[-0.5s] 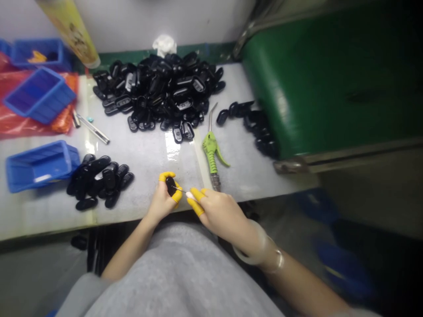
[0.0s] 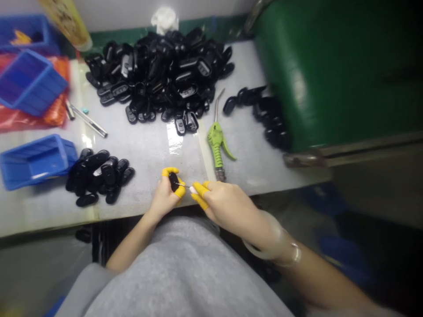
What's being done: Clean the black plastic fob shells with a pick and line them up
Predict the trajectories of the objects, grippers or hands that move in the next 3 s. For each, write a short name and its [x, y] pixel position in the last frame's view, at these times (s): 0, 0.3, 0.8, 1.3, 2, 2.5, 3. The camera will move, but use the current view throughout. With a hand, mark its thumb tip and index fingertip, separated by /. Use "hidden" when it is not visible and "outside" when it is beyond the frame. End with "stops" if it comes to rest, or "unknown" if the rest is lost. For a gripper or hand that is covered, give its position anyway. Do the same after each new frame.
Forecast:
black plastic fob shell: [174, 181] [175, 181] [174, 181] [172, 181] [134, 192] [131, 189] [128, 187]
thin metal pick with white handle: [190, 188] [190, 189] [190, 190] [202, 175] [191, 179] [254, 134] [418, 57]
left hand: [183, 185]/[177, 173] [183, 184]/[178, 173] [184, 184]/[177, 172] [185, 183]/[175, 172] [138, 193]/[136, 178] [133, 194]/[122, 188] [146, 192]/[139, 186]
right hand: [196, 195]/[201, 199] [193, 193]/[198, 203] [194, 193]/[198, 205] [204, 186]/[201, 175] [196, 189]/[191, 177] [255, 136]/[256, 132] [404, 62]/[412, 60]

